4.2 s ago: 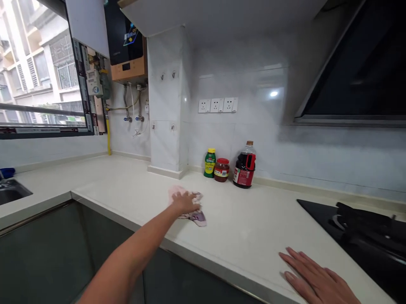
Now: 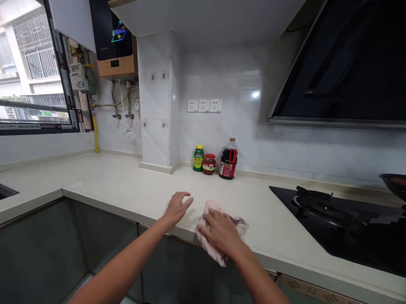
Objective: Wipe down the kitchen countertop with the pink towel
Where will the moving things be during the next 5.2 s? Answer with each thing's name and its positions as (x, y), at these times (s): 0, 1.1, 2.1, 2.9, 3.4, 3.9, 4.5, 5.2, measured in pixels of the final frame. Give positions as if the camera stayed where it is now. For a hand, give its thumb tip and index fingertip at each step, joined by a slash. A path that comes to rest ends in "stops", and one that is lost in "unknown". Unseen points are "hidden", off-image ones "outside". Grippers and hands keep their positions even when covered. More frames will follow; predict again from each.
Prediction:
pink towel with purple stripe: (218, 231) (234, 253) (234, 273) (209, 252) (219, 176) (213, 219) (210, 215) (209, 199)
left hand: (190, 200)/(192, 197) (186, 208)/(184, 207) (223, 249)/(223, 239) (169, 219)/(166, 214) (184, 161)/(182, 158) (181, 202)/(179, 202) (180, 232)/(186, 216) (178, 173)/(179, 179)
right hand: (203, 224)/(204, 217) (221, 242)/(220, 218) (242, 234)/(235, 231) (259, 210)/(271, 215) (270, 154)/(264, 153) (249, 210)/(249, 215) (254, 243)/(245, 231) (253, 173)/(257, 183)

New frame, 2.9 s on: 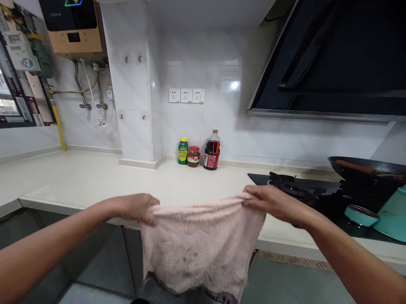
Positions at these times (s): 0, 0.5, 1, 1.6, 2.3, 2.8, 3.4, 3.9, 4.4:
pink towel with purple stripe: (200, 249) (205, 172) (201, 214) (198, 209) (196, 195) (220, 197) (199, 211) (209, 220) (264, 220)
left hand: (156, 222)/(153, 217) (168, 159)/(166, 155) (169, 201)/(165, 201) (169, 230)/(173, 213) (163, 172)/(165, 178) (204, 171)/(210, 174) (159, 189)/(158, 189) (168, 204)/(167, 199) (168, 206)/(166, 200)
right hand: (243, 202)/(253, 205) (251, 148)/(246, 147) (233, 202)/(233, 205) (237, 229)/(230, 219) (237, 166)/(240, 175) (224, 164)/(225, 171) (196, 197)/(194, 194) (211, 225)/(207, 214) (251, 214)/(254, 203)

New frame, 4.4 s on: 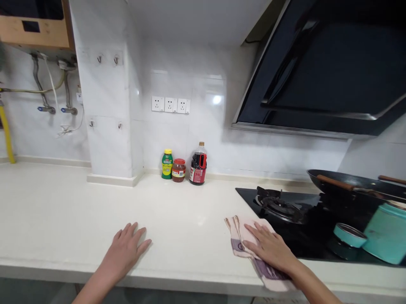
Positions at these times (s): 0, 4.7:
pink towel with purple stripe: (260, 250) (169, 264)
right hand: (245, 244)/(246, 227) (161, 265)/(166, 247)

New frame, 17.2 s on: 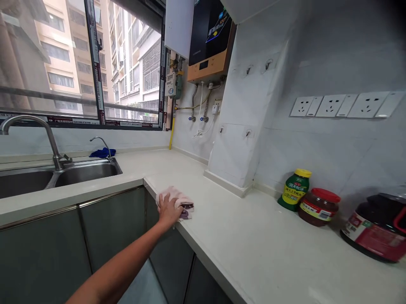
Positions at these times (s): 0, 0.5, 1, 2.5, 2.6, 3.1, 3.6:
pink towel with purple stripe: hidden (243, 282) outside outside outside (267, 257) outside

